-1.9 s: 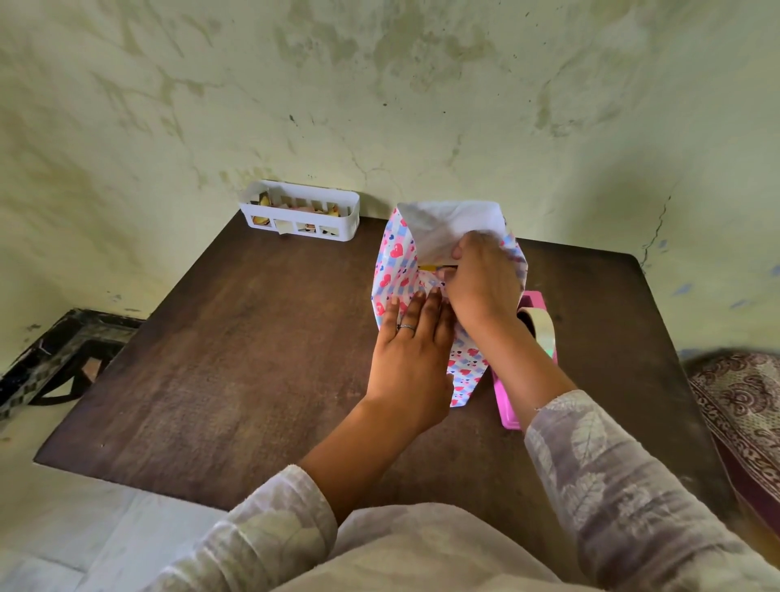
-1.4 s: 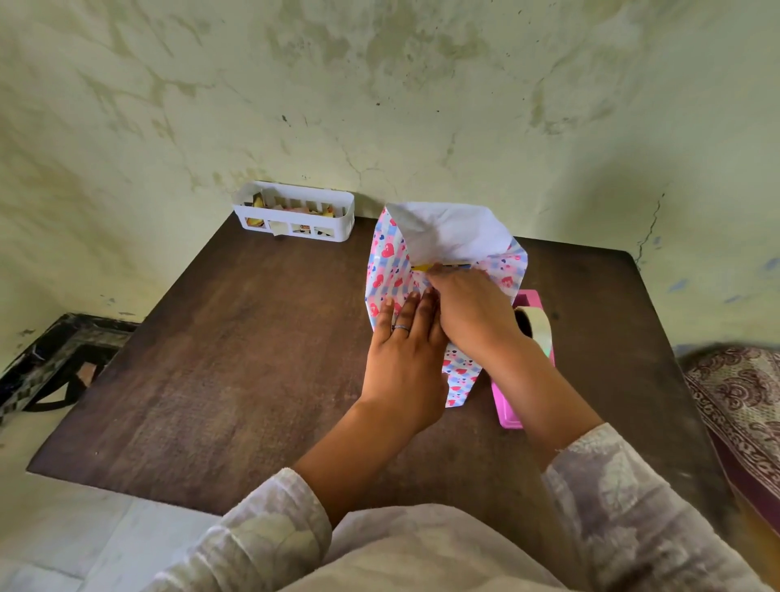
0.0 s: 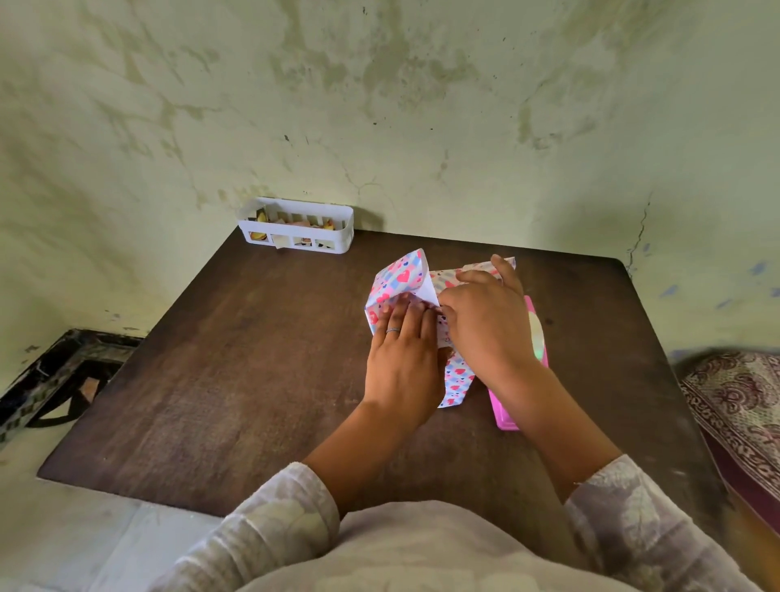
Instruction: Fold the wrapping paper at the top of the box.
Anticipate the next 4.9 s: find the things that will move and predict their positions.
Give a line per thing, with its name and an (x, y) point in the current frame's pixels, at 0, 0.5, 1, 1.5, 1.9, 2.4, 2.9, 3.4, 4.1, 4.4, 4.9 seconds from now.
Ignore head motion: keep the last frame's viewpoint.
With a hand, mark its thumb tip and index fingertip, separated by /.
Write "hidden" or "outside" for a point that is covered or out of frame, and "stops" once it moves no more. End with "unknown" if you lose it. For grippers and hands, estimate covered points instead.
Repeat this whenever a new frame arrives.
box wrapped in heart-patterned paper: (436, 320) (434, 323) (439, 331) (429, 332) (428, 332) (424, 333) (437, 336) (442, 333) stops
left hand: (438, 358)/(424, 319) (439, 351)/(414, 311) (423, 324)/(397, 274) (396, 301)/(373, 269) (395, 305)/(444, 256) (370, 285)/(392, 278) (424, 342)/(439, 308) (438, 344)/(441, 305) (441, 344)/(443, 303) (446, 346)/(439, 309) (443, 340)/(439, 301)
right hand: (442, 293)/(437, 291) (436, 323)/(428, 296) (440, 361)/(429, 308) (433, 382)/(426, 341) (428, 393)/(424, 342) (419, 364)/(418, 310) (453, 339)/(443, 312) (503, 278)/(498, 269) (521, 318)/(505, 309) (480, 332)/(462, 302) (471, 339)/(459, 295)

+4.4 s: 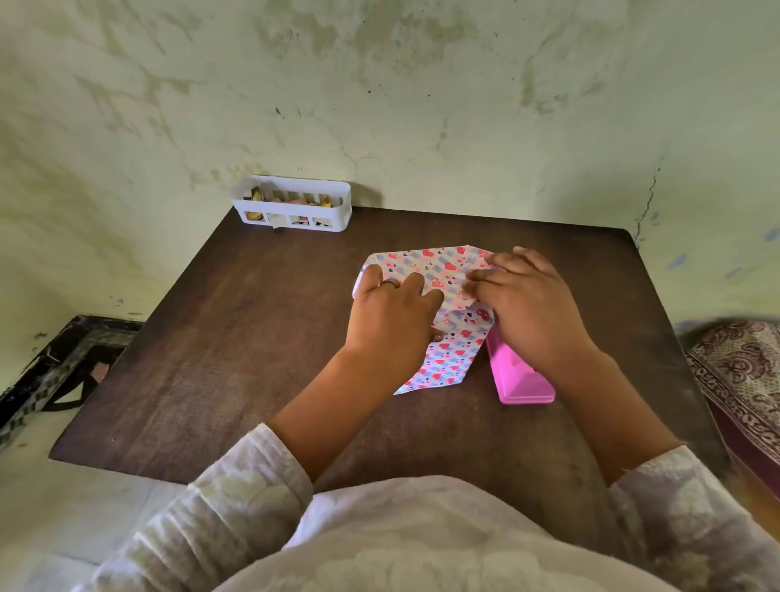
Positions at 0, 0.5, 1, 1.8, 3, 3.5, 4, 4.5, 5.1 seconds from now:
box wrapped in heart-patterned paper: (444, 315) (443, 313) (439, 302) (447, 292) (446, 295) (445, 294) (444, 288) (437, 274) (438, 280)
piece of clear tape: hidden hidden hidden hidden hidden hidden (534, 352) (466, 283) (442, 291)
left hand: (446, 321)/(438, 284) (442, 316)/(438, 276) (408, 358)/(423, 300) (403, 362)/(430, 301) (407, 342)/(431, 288) (406, 357)/(427, 298) (407, 349)/(431, 289) (416, 325)/(418, 302) (424, 354)/(424, 306)
right hand: (480, 307)/(462, 277) (471, 314)/(459, 269) (460, 344)/(470, 305) (536, 352)/(537, 356) (539, 374)/(545, 372) (538, 381)/(536, 386) (532, 361)/(524, 347) (442, 290)/(477, 268) (436, 281)/(500, 259)

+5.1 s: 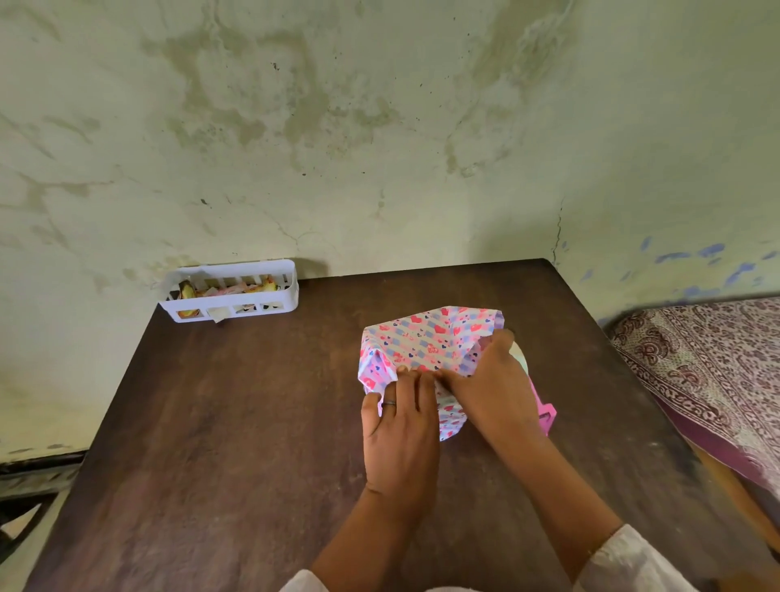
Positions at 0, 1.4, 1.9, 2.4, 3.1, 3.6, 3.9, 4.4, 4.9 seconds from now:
box wrapped in heart-patterned paper: (433, 360) (431, 413) (437, 425) (438, 422) (437, 427) (440, 427) (443, 430) stops
left hand: (434, 437)/(424, 389) (407, 366)/(379, 330) (419, 372)/(395, 344) (418, 373)/(399, 352) (395, 372)/(383, 354) (369, 382)/(389, 376) (382, 384)/(395, 375) (386, 375)/(387, 365) (404, 367)/(407, 365)
right hand: (436, 365)/(486, 329) (448, 383)/(464, 361) (423, 354)/(412, 339) (426, 341)/(434, 340) (418, 352)/(407, 337) (420, 346)/(422, 349) (419, 348)/(412, 344) (419, 347)/(407, 331) (434, 340)/(441, 351)

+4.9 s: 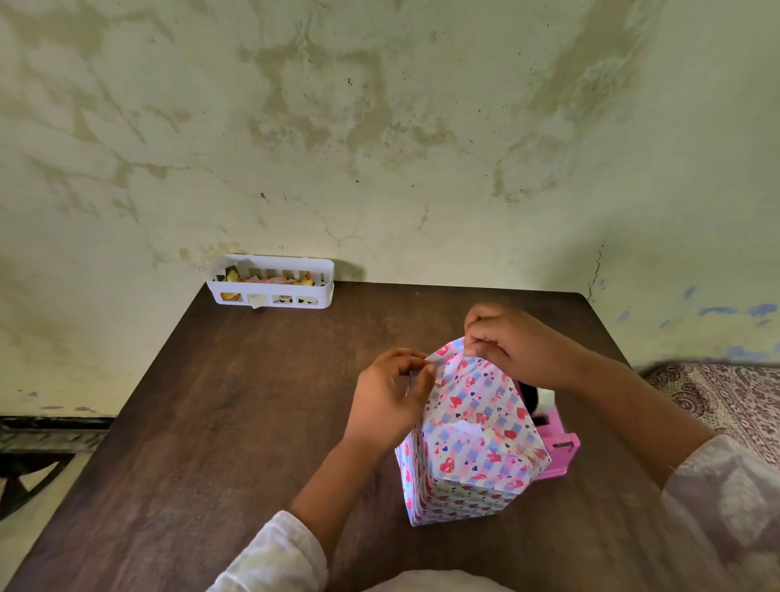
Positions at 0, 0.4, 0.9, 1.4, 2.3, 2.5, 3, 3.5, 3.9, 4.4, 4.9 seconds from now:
box wrapped in heart-patterned paper: (469, 437) (472, 437) (471, 442) (468, 442) (459, 448) (458, 447) (441, 439) stops
left hand: (434, 367)/(435, 367) (444, 379)/(440, 375) (442, 377)/(438, 360) (438, 379)/(436, 370) (472, 341)/(473, 348) (466, 341)/(465, 337) (429, 377)/(429, 357) (421, 367)/(421, 364) (417, 375)/(413, 354) (418, 377)/(417, 369) (417, 386)/(415, 364)
right hand: (466, 345)/(472, 357) (459, 348)/(469, 347) (458, 350)/(462, 358) (463, 358)/(476, 369) (452, 370)/(464, 354) (453, 367)/(465, 361) (441, 364)/(447, 332) (442, 346)/(449, 355) (435, 349)/(443, 351) (434, 357)/(435, 329) (444, 362)/(439, 356)

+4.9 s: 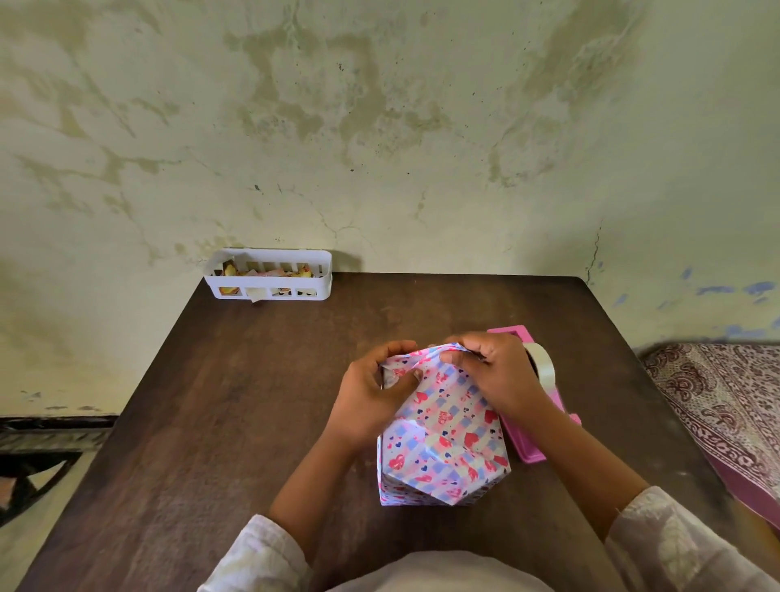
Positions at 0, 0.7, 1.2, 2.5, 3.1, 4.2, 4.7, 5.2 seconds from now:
box wrapped in heart-patterned paper: (441, 427) (438, 435) (439, 434) (449, 425) (453, 429) (452, 438) (461, 438) (463, 424)
left hand: (419, 372)/(417, 350) (418, 369)/(418, 355) (416, 371)/(406, 351) (380, 365)/(393, 353) (414, 370)/(420, 346) (412, 381)/(421, 362) (416, 366)/(430, 366) (420, 363)/(427, 369)
right hand: (445, 347)/(440, 342) (458, 387)/(439, 364) (451, 406)/(436, 366) (458, 343)/(450, 325) (412, 356)/(422, 355) (412, 361)/(406, 342) (427, 358)/(430, 357) (475, 346)/(474, 315)

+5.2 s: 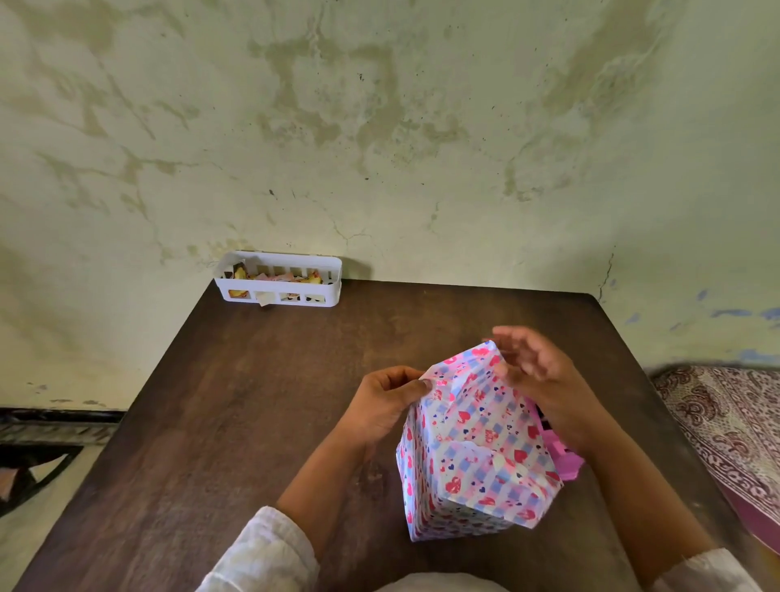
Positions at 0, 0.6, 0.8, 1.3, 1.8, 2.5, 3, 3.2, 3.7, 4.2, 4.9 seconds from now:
box wrapped in heart-patterned paper: (473, 446) (468, 448) (463, 447) (463, 454) (464, 458) (464, 459) (463, 470) (466, 474) (467, 473) (470, 482) (482, 440)
left hand: (430, 379)/(438, 386) (434, 381)/(424, 387) (430, 380)/(433, 379) (439, 378)/(433, 390) (436, 381)/(435, 391) (442, 386)/(435, 389) (435, 397)/(435, 393) (439, 396)/(444, 393) (438, 402)/(444, 390) (435, 523)/(447, 393) (468, 478)/(456, 357)
right hand: (488, 365)/(487, 333) (464, 385)/(485, 356) (453, 384)/(473, 357) (447, 385)/(450, 357) (452, 380)/(449, 388) (437, 375)/(449, 377) (460, 387)/(452, 375) (472, 390)/(456, 383) (489, 415)/(467, 399) (495, 418)/(473, 406) (482, 379)/(460, 360)

